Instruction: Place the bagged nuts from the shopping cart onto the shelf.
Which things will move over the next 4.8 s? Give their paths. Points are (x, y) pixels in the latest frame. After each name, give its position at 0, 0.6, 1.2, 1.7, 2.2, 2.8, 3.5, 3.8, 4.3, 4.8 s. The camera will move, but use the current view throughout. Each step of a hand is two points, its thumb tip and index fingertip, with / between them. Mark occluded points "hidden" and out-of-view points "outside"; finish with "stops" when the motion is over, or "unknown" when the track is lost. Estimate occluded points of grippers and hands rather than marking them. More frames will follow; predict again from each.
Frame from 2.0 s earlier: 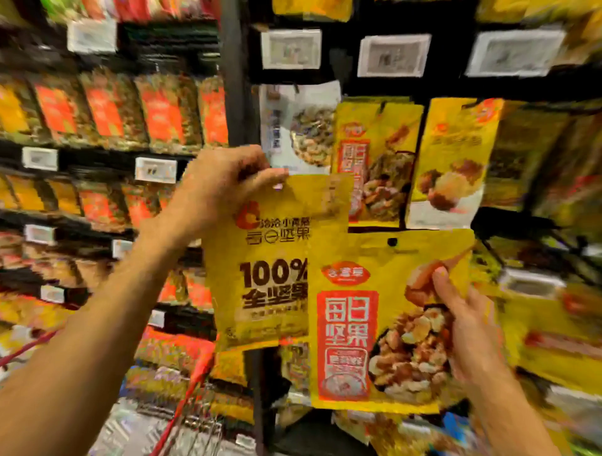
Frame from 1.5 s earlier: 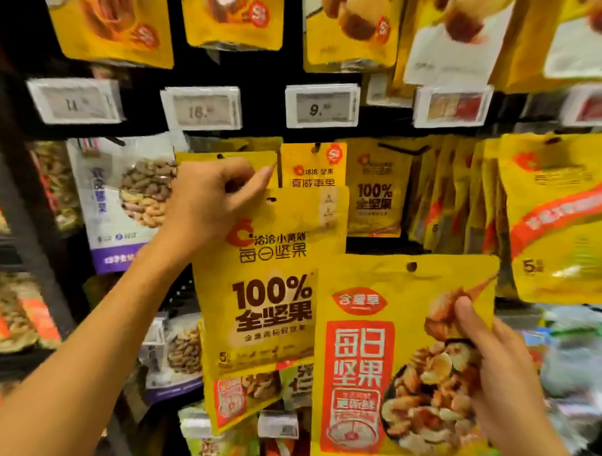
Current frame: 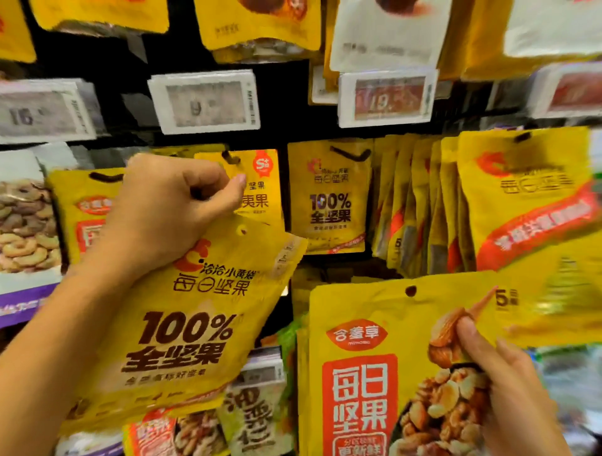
yellow 100% nuts bag: (183, 329) (356, 238) (358, 216) (356, 230) stops
yellow and red mixed nuts bag: (400, 381) (434, 366) (422, 347) (401, 318) (354, 290) (185, 291) (158, 274) (167, 265) (170, 236) (170, 236)
left hand: (248, 172)/(224, 212) (337, 133)/(335, 165) (341, 130)/(339, 159) (318, 156)/(342, 177) (316, 202)/(320, 214) (63, 194)/(84, 218) (57, 184)/(61, 205) (65, 192)/(72, 199) outside unknown
right hand: (450, 323)/(436, 334) (549, 293)/(525, 309) (510, 275)/(490, 294) (479, 234)/(446, 251) (426, 217)/(389, 238) (208, 188)/(215, 237) (172, 186)/(165, 217) (182, 197)/(184, 222) (105, 454)/outside unknown

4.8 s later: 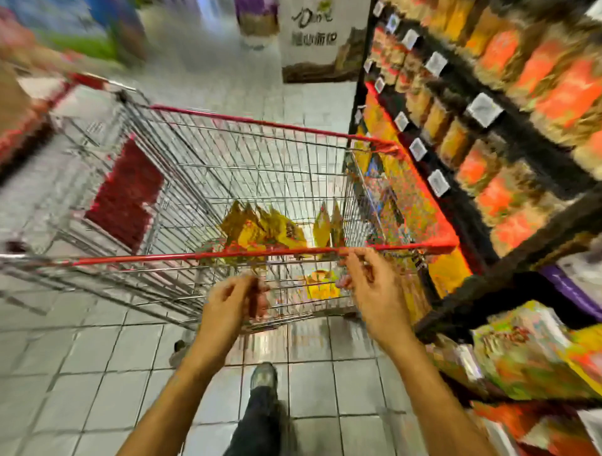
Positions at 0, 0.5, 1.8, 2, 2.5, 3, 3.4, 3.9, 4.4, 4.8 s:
yellow and white macadamia bag: hidden hidden (243, 199) (244, 138) (321, 104) outside hidden hidden hidden hidden
yellow 100% nuts bag: hidden hidden (281, 176) (301, 137) (444, 163) hidden hidden hidden hidden hidden
left hand: (251, 272)/(267, 291) (215, 201)/(217, 205) (242, 180)/(241, 189) (236, 121)/(236, 129) (344, 17)/(346, 53) unknown
right hand: (345, 258)/(338, 258) (257, 196)/(252, 203) (291, 167)/(286, 179) (315, 123)/(306, 128) (546, 122)/(505, 152) unknown

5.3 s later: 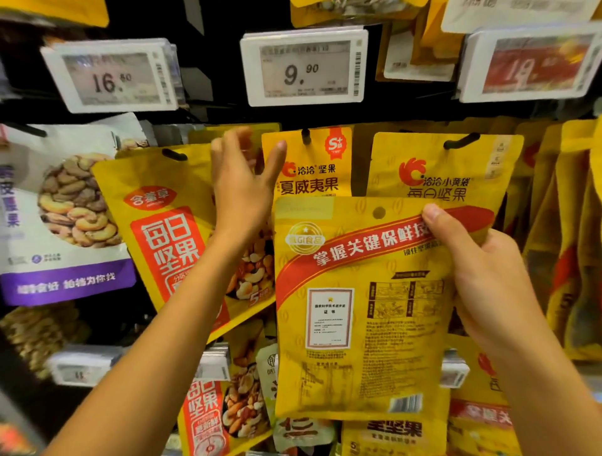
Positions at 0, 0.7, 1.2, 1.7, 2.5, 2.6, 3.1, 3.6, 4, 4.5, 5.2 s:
yellow 100% nuts bag: (367, 308) (154, 343) outside outside (498, 252) (487, 249) (445, 222) stops
left hand: (269, 139)/(262, 148) (85, 275)/(91, 271) outside (14, 314)/(39, 308) (425, 146)/(434, 155) (419, 146)/(424, 154) (379, 201)/(358, 189) outside unknown
right hand: (434, 209)/(406, 217) (295, 260)/(309, 227) (209, 349)/(190, 349) (220, 349)/(212, 326) (558, 141)/(536, 159) (539, 145)/(519, 166) (498, 190)/(532, 166) outside unknown

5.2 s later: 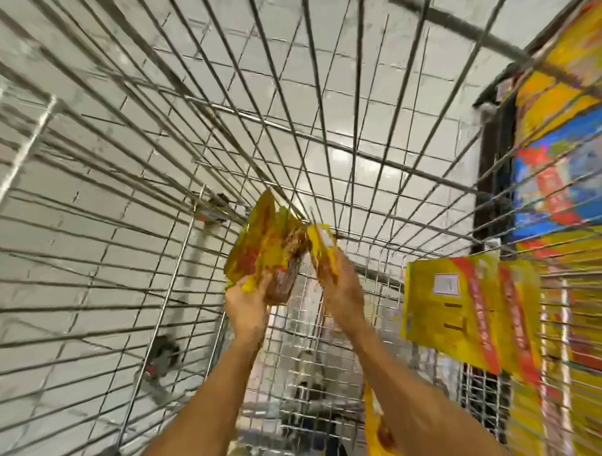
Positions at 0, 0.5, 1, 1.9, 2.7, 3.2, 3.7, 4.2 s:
yellow and white macadamia bag: (323, 252) (543, 347) hidden hidden hidden hidden hidden hidden
left hand: (267, 273)/(262, 279) (244, 318)/(198, 369) unknown
right hand: (323, 268)/(332, 251) (539, 366)/(536, 401) unknown

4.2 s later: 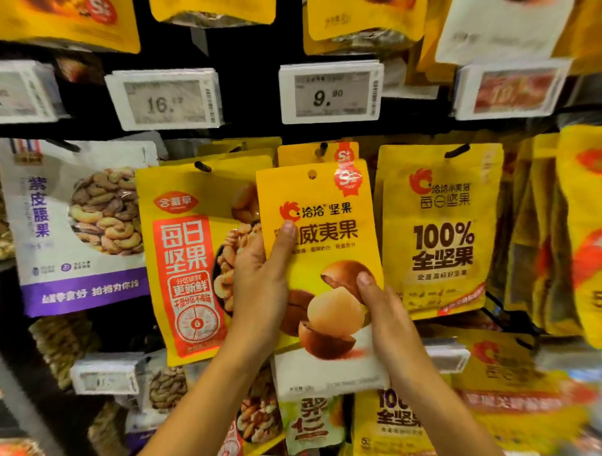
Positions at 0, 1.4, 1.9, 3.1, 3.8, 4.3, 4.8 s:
yellow and white macadamia bag: (322, 280) (331, 237) (325, 201) stops
left hand: (294, 222)/(309, 216) (296, 148)/(305, 174) (215, 303)/(235, 315) unknown
right hand: (367, 269)/(353, 268) (364, 230)/(350, 235) (341, 309)/(334, 293) unknown

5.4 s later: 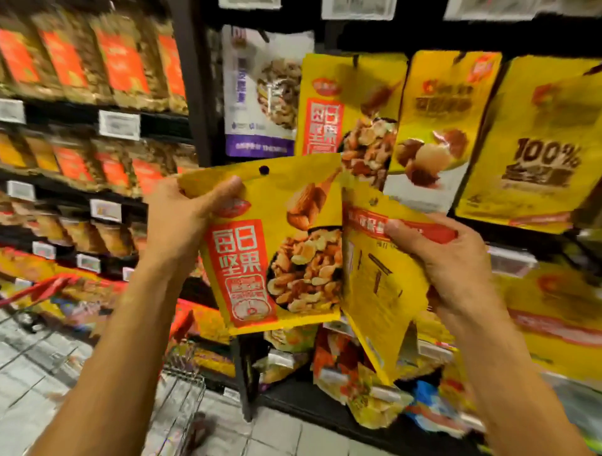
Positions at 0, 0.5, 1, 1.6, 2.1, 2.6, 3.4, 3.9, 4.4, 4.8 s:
yellow and red mixed nuts bag: (273, 244) (340, 170) (337, 174) (353, 216) hidden hidden (346, 134) stops
yellow 100% nuts bag: (386, 277) (455, 228) (435, 206) (520, 202) hidden hidden (505, 206) (544, 218) (507, 263) (532, 222)
left hand: (244, 177)/(241, 181) (323, 86)/(320, 81) (334, 83)/(325, 77) (367, 133)/(360, 121) unknown
right hand: (396, 225)/(397, 220) (501, 175)/(489, 170) (478, 141)/(461, 154) outside/(573, 142) unknown

